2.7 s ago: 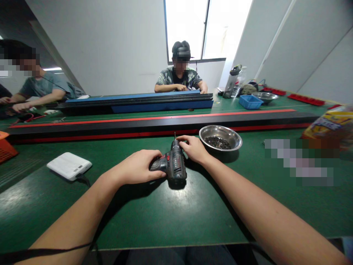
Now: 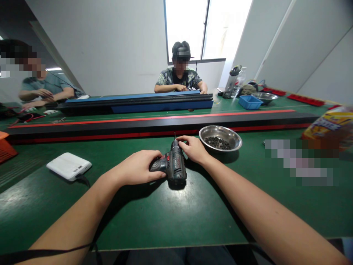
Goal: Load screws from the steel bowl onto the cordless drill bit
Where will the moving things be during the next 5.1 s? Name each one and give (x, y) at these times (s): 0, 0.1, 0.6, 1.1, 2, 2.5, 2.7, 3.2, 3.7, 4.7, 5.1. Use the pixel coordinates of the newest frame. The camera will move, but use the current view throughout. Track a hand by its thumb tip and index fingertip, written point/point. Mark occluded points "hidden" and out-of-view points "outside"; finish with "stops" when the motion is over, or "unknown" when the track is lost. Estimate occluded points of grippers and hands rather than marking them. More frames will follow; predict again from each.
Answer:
black cordless drill: (175, 166) (175, 166) (176, 166) (176, 166) (175, 166) (175, 178) stops
small black screw: hidden hidden hidden hidden hidden hidden hidden hidden hidden (196, 132) (178, 141)
left hand: (165, 175)/(162, 164) (165, 175)/(162, 164) (164, 175)/(162, 164) (164, 175)/(162, 164) (164, 176)/(162, 165) (161, 193)/(162, 176) stops
right hand: (180, 143)/(174, 140) (180, 143)/(174, 140) (179, 142)/(174, 141) (179, 142)/(174, 141) (191, 129)/(189, 122) (201, 129)/(214, 133) (200, 130)/(212, 140) (197, 132)/(208, 143) (201, 132)/(209, 138) (193, 128)/(191, 130) (185, 131)/(182, 135)

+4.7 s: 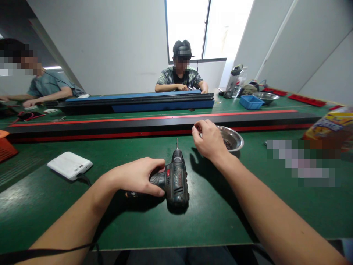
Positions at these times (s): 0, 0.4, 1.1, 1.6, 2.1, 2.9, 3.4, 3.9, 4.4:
small black screw: (197, 132) (179, 142) (181, 141) (180, 141) (181, 142) (182, 143) (180, 142) stops
left hand: (163, 195)/(165, 177) (164, 195)/(163, 178) (160, 199)/(166, 179) (161, 198)/(165, 178) (164, 202)/(163, 183) (162, 203)/(165, 183) stops
right hand: (194, 129)/(192, 130) (186, 131)/(183, 135) (189, 129)/(185, 134) (189, 131)/(182, 135) (182, 148)/(176, 142) (182, 141)/(180, 143) (181, 141)/(178, 140) (180, 144)/(176, 140) (182, 146)/(178, 135)

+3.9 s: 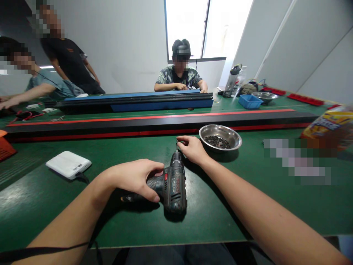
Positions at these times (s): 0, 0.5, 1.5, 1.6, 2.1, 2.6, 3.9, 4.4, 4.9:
black cordless drill: (174, 185) (174, 185) (174, 186) (174, 186) (174, 186) (174, 186) (175, 164) stops
left hand: (157, 201)/(163, 182) (158, 201)/(164, 181) (158, 201)/(164, 181) (158, 202)/(164, 180) (158, 202)/(164, 180) (159, 201)/(163, 181) (164, 174)/(161, 162) stops

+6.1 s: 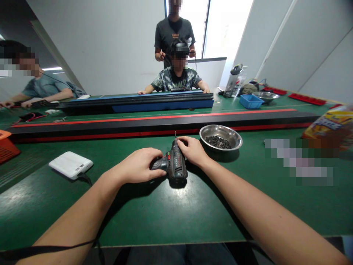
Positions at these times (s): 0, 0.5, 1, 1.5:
right hand: (178, 141)/(174, 141) (178, 141)/(174, 141) (179, 141)/(174, 141) (184, 133)/(183, 129)

